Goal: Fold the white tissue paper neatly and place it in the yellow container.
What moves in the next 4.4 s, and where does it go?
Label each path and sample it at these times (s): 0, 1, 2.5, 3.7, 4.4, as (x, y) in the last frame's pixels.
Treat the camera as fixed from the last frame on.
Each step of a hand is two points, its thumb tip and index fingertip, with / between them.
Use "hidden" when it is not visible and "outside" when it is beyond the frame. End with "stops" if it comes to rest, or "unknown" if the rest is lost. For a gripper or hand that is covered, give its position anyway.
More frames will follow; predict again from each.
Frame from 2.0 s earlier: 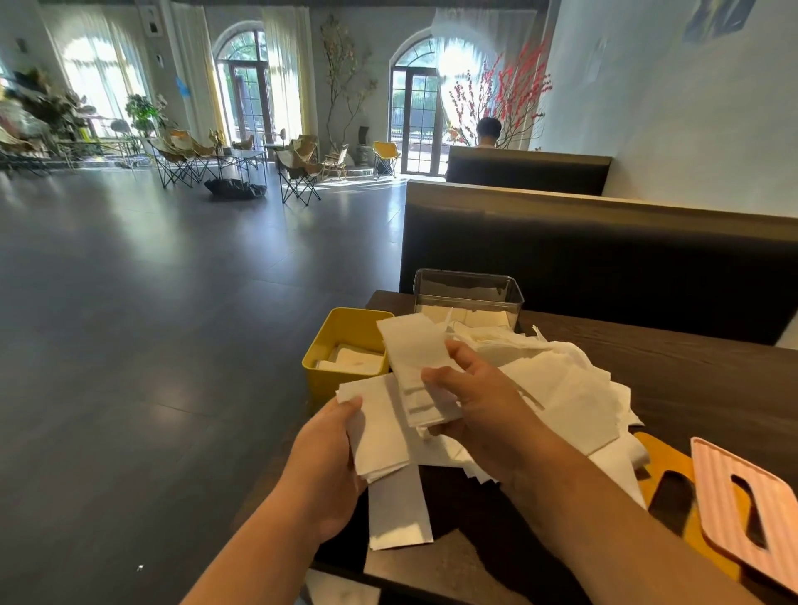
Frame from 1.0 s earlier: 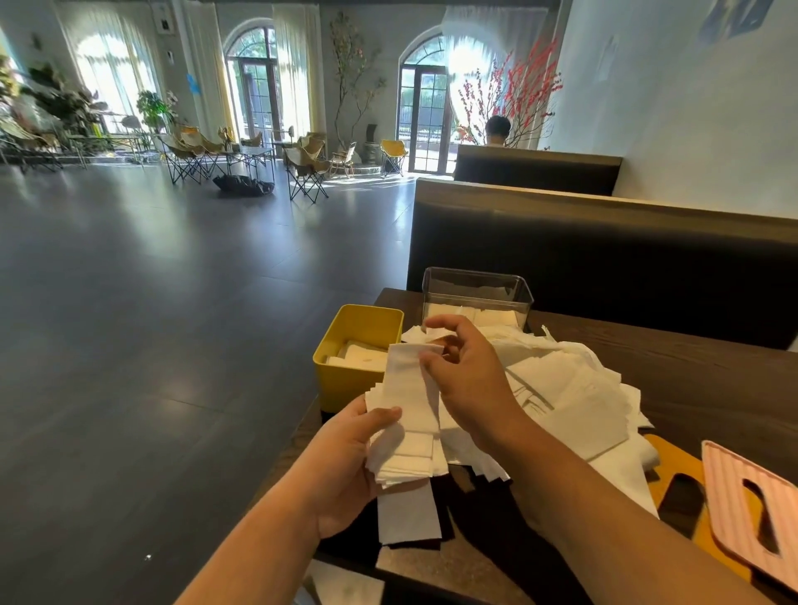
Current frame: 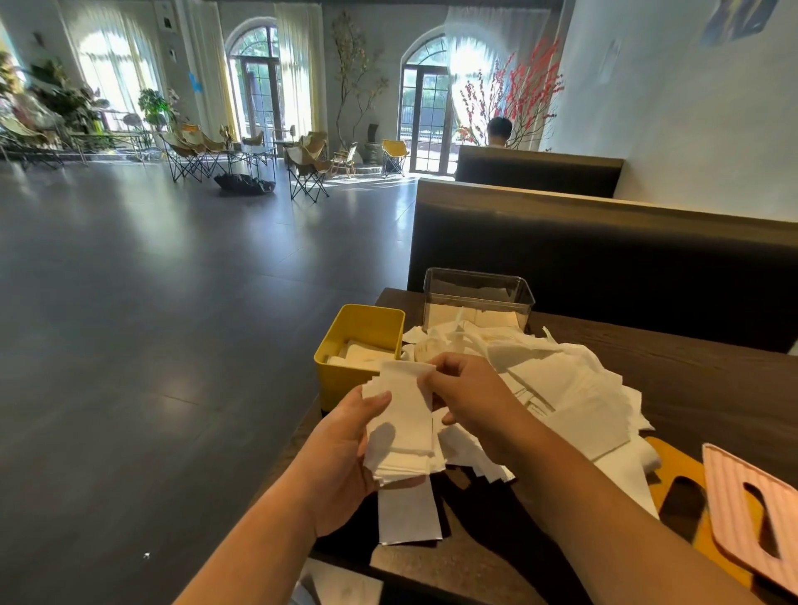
stack of folded white tissues: (403, 427) (388, 428) (367, 437) (367, 427) (383, 438)
folded white tissue: (409, 509) (409, 509) (375, 444) hidden hidden
folded white tissue: hidden hidden (420, 420) (430, 398) (401, 447)
left hand: (391, 385)/(402, 381) (385, 411)/(389, 389) (368, 432)/(366, 404) (367, 416)/(362, 386) (373, 398)/(377, 384)
right hand: (421, 370)/(413, 379) (415, 365)/(410, 361) (402, 373)/(402, 374) (432, 350)/(421, 355) (397, 408)/(399, 380)

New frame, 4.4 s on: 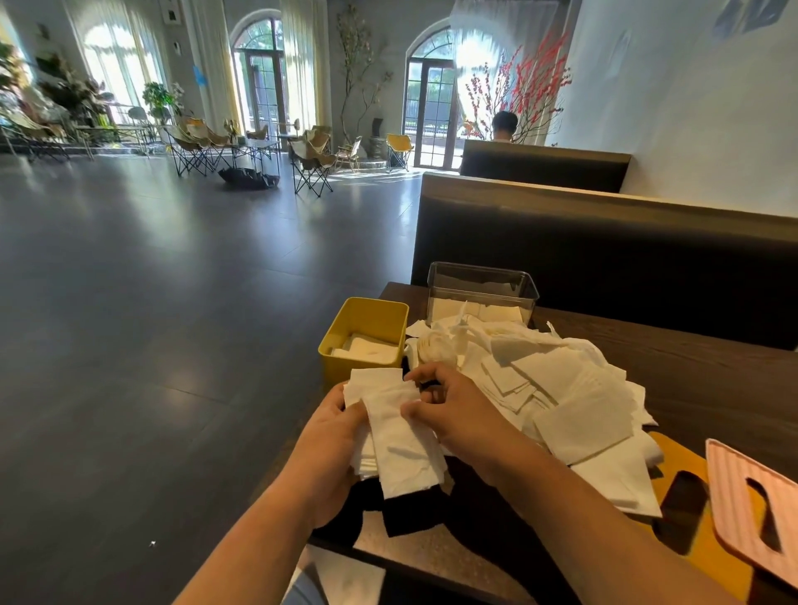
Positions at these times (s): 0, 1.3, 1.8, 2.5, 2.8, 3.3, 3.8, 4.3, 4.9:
stack of folded white tissues: (387, 430) (468, 457) (485, 457) (483, 457) (487, 456) (483, 454) (441, 421) (409, 406) (403, 410)
left hand: (377, 391)/(381, 377) (455, 463)/(463, 408) (471, 473)/(477, 420) (477, 465)/(470, 411) (473, 462)/(483, 414) (492, 461)/(475, 410) (476, 427)/(476, 393) (416, 391)/(437, 392) (408, 390)/(440, 396)
right hand: (401, 401)/(403, 373) (487, 457)/(489, 420) (503, 472)/(494, 428) (491, 479)/(511, 409) (511, 465)/(505, 420) (502, 457)/(511, 393) (446, 392)/(425, 325) (471, 407)/(462, 392) (458, 416)/(423, 386)

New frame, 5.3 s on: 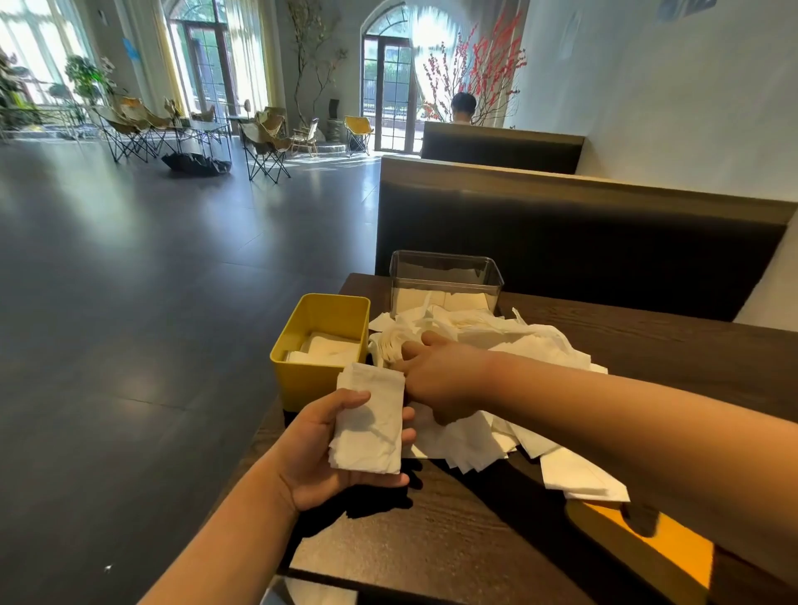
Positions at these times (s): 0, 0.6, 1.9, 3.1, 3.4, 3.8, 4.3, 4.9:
folded white tissue: hidden (442, 380) (473, 398) (451, 447) (452, 453) (464, 438) (376, 411) (374, 418)
left hand: (378, 399)/(407, 399) (380, 402)/(404, 406) (390, 404)/(415, 405) (381, 400)/(408, 402) (382, 403)/(413, 409) (381, 403)/(413, 408) (375, 373)/(410, 395) (380, 404)/(413, 410)
right hand: (431, 414)/(396, 398) (453, 376)/(435, 361) (494, 366)/(486, 364) (452, 453)/(444, 402) (457, 440)/(466, 435) (469, 411)/(462, 404) (375, 387)/(369, 357) (444, 453)/(436, 413)

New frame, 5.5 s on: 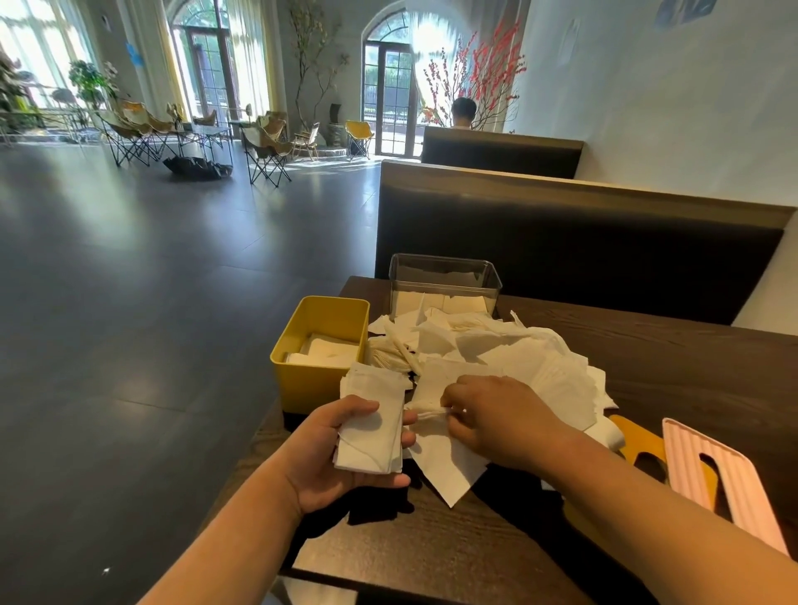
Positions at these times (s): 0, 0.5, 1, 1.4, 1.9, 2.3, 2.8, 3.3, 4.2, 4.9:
stack of folded white tissues: (372, 419) (373, 421) (376, 425) (384, 430) (359, 469) (369, 476) (362, 458) (365, 468) (308, 331) (323, 343)
folded white tissue: (430, 415) (471, 375) (420, 393) (391, 424) hidden hidden hidden hidden hidden hidden
left hand: (380, 407)/(412, 414) (380, 407)/(412, 411) (381, 394)/(407, 398) (370, 384)/(404, 395) (365, 480)/(388, 422) (360, 489)/(375, 453) (358, 474)/(354, 405) (374, 478)/(362, 406) (309, 320)/(317, 307) (321, 335)/(326, 341)
right hand: (441, 412)/(439, 402) (482, 375)/(467, 370) (427, 385)/(414, 375) (396, 412)/(398, 432) (368, 458)/(396, 366) (364, 479)/(372, 444) (383, 469)/(375, 421) (381, 483)/(382, 432) (341, 323)/(337, 309) (344, 334)/(343, 347)

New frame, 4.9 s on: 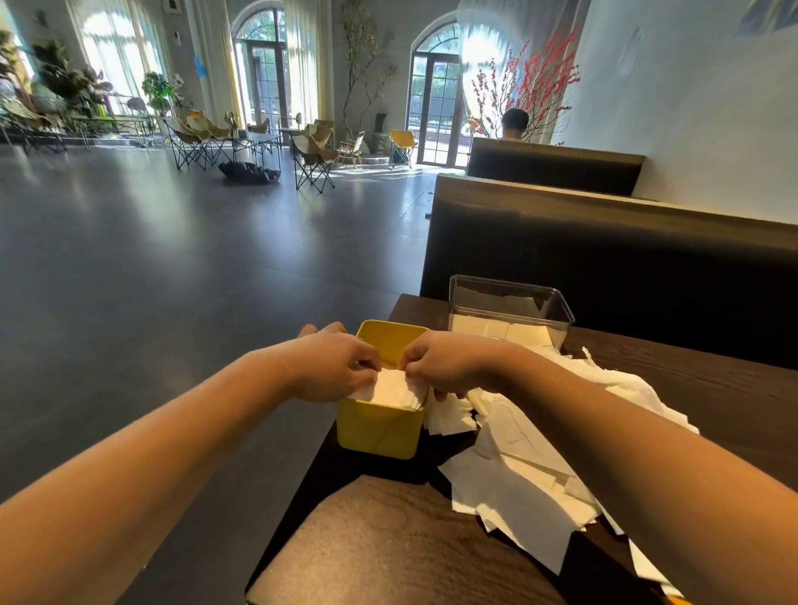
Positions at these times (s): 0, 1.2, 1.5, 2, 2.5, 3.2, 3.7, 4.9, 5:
stack of folded white tissues: (390, 388) (402, 403) (406, 407) stops
white tissue sheet: hidden hidden hidden hidden (537, 519) (538, 474) (540, 464) stops
left hand: (378, 367)/(382, 373) (419, 375)/(407, 400) (425, 381)/(406, 407) (453, 373)/(442, 355) (538, 569)/(541, 504) (545, 464)/(557, 449) (518, 445)/(525, 426) (555, 465)/(557, 462) (558, 470)/(561, 472)
right hand: (403, 368)/(401, 383) (402, 393)/(404, 387) (409, 397)/(405, 392) (465, 406)/(456, 405) (572, 573)/(529, 493) (550, 448)/(541, 454) (567, 433)/(550, 442) (551, 482)/(543, 434) (552, 461)/(542, 438)

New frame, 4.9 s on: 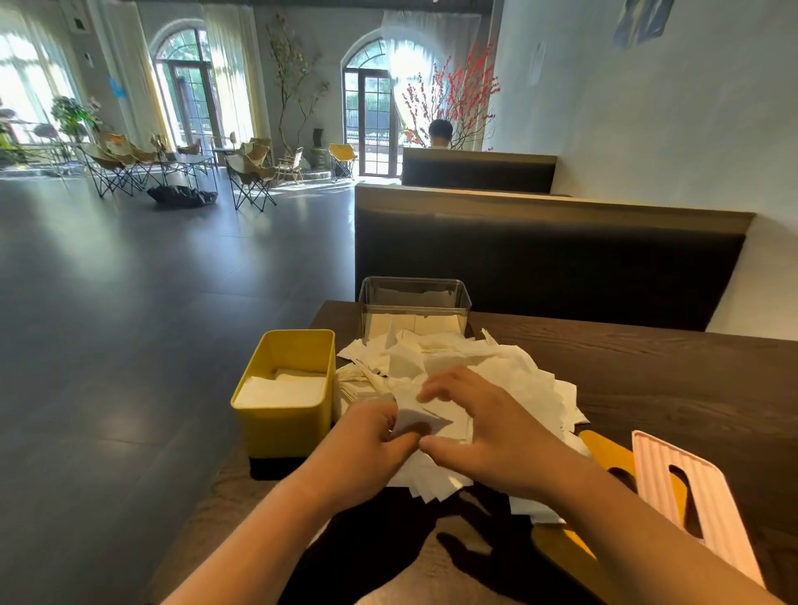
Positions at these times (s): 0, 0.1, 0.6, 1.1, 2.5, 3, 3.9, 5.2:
white tissue sheet: (415, 422) (415, 422) (415, 401) (389, 398) (389, 394) (404, 414) (405, 433) (403, 438)
folded white tissue: hidden hidden hidden (442, 412) (439, 408) (410, 414) (408, 433) hidden
left hand: (429, 425)/(434, 423) (432, 428)/(438, 431) (447, 421)/(420, 360) (390, 387)/(405, 388) (391, 380)/(408, 377) (406, 390)/(424, 385) (394, 420)/(409, 405) (397, 395)/(420, 387)
right hand: (417, 437)/(412, 398) (422, 420)/(417, 403) (437, 383)/(424, 377) (457, 391)/(466, 401) (444, 369)/(444, 363) (406, 362)/(406, 345) (350, 391)/(339, 365) (427, 401)/(421, 405)

